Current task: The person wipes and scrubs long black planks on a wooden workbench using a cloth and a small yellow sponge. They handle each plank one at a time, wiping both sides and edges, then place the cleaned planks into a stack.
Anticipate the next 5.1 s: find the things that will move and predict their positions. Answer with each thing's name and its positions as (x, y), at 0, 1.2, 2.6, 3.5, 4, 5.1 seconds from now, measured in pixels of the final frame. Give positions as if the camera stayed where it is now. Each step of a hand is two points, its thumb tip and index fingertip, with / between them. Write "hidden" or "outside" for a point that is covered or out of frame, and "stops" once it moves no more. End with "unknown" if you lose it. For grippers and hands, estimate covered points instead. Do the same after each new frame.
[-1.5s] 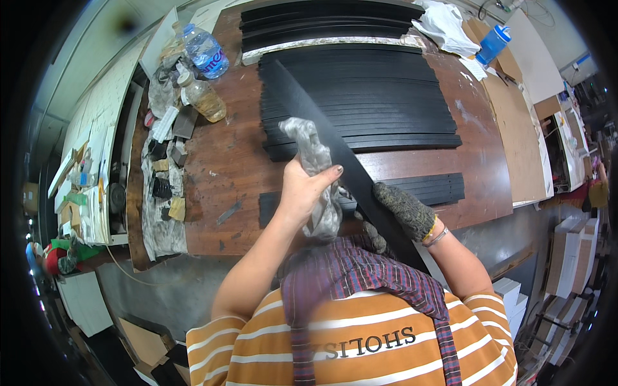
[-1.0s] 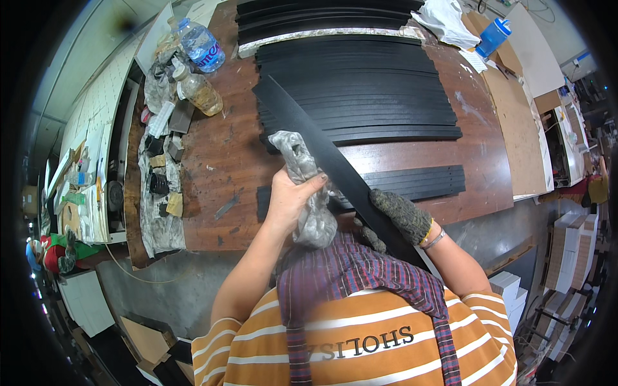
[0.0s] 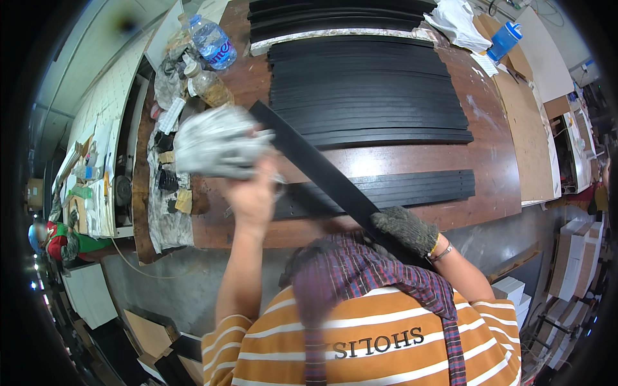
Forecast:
stained grey-white cloth: (222, 143) (260, 145) (269, 186) (251, 79) (316, 187) (312, 164)
long black plank: (333, 181) (320, 196) (322, 211) (363, 118) (452, 122) (441, 124)
left hand: (293, 155)/(283, 138) (282, 137)/(277, 132) (289, 179)/(289, 165) (264, 78)/(263, 71) (297, 206)/(308, 194) (301, 157)/(306, 146)
right hand: (374, 236)/(364, 225) (364, 244)/(362, 233) (361, 245)/(360, 234) (382, 185)/(383, 172) (493, 85)/(463, 81) (465, 80)/(455, 80)

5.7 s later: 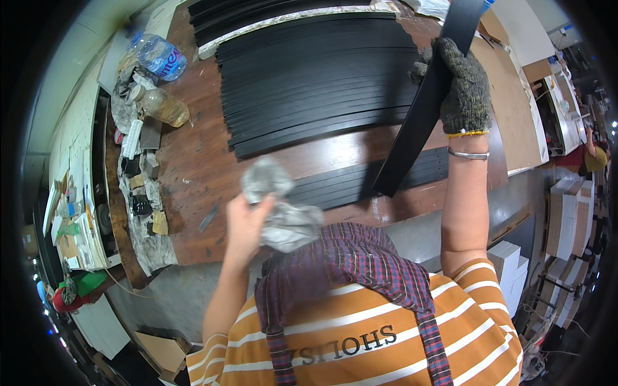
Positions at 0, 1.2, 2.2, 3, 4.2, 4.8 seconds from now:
stained grey-white cloth: (280, 205) (215, 223) (268, 146) (188, 160) (211, 130) (262, 187)
long black plank: (432, 96) (337, 146) stops
long black plank: hidden hidden (325, 173) (304, 152) (403, 122) (402, 112)
left hand: (274, 197)/(277, 190) (196, 218)/(196, 208) (274, 180)/(258, 152) (167, 143)/(175, 139) (220, 152)/(207, 129) (250, 182)/(259, 171)
right hand: (444, 46)/(435, 44) (370, 151)/(373, 144) (372, 200)/(375, 173) (369, 220)/(382, 192) (534, 113)/(510, 100) (538, 140)/(521, 123)

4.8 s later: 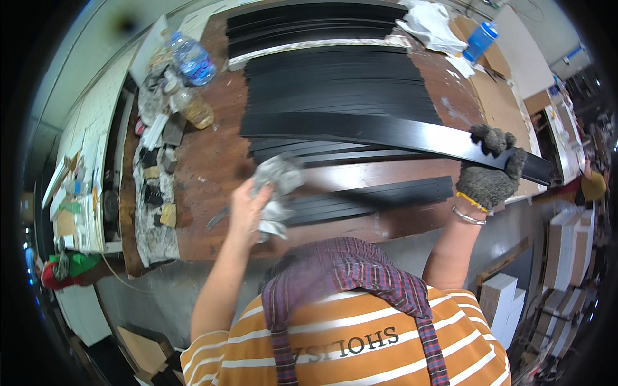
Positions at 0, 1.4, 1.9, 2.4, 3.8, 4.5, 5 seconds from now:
stained grey-white cloth: (276, 191) (244, 206) (210, 204) (258, 215) (267, 173) (194, 204) (215, 185)
long black plank: (406, 133) (324, 154) (328, 149) (355, 154) stops
clear bottle of yellowish liquid: (191, 105) (191, 105) (191, 105) (191, 105) (191, 105) (186, 103) (198, 127)
left hand: (267, 184)/(275, 176) (219, 193)/(222, 185) (183, 192)/(190, 186) (188, 199)/(193, 190) (242, 215)/(244, 207) (177, 203)/(174, 190) (190, 178)/(192, 168)
right hand: (523, 154)/(507, 140) (356, 204)/(361, 184) (355, 172)/(359, 153) (292, 199)/(282, 184) (269, 121)/(260, 120) (187, 119)/(192, 90) (212, 130)/(197, 123)

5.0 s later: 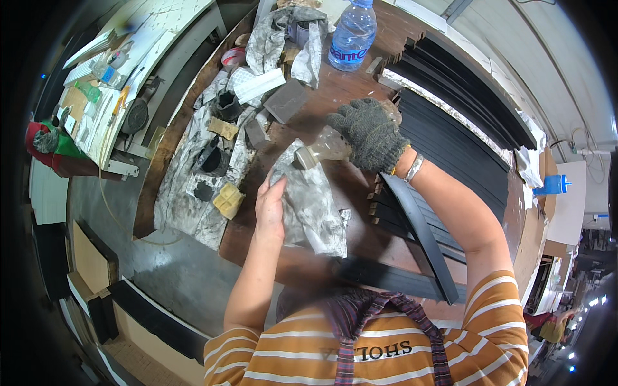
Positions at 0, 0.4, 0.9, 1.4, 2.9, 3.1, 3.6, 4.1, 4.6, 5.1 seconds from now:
stained grey-white cloth: (309, 203) (312, 203) (309, 207) (295, 224) (375, 203) (377, 211) (371, 217) (371, 217) (332, 176) (419, 208)
long black plank: (417, 220) (417, 220) (417, 220) (417, 220) (380, 235) (379, 237) (376, 238) (371, 238) (370, 232) (376, 226)
clear bottle of yellowish liquid: (343, 138) (361, 127) (331, 108) (341, 96) stops
left hand: (283, 176)/(286, 161) (283, 181)/(285, 164) (279, 187)/(285, 167) (260, 211)/(266, 191) (372, 241)/(401, 233) (371, 245)/(401, 238) (372, 257)/(393, 250) (393, 251)/(412, 250) (329, 144)/(337, 134) (410, 245)/(430, 238)
right hand: (347, 146)/(333, 124) (357, 139)/(348, 118) (338, 123)/(336, 90) (409, 174)/(420, 161) (423, 322)/(433, 294) (421, 322)/(430, 294) (411, 322)/(422, 296) (413, 334)/(427, 309) (405, 330)/(420, 312) (403, 324)/(419, 305)

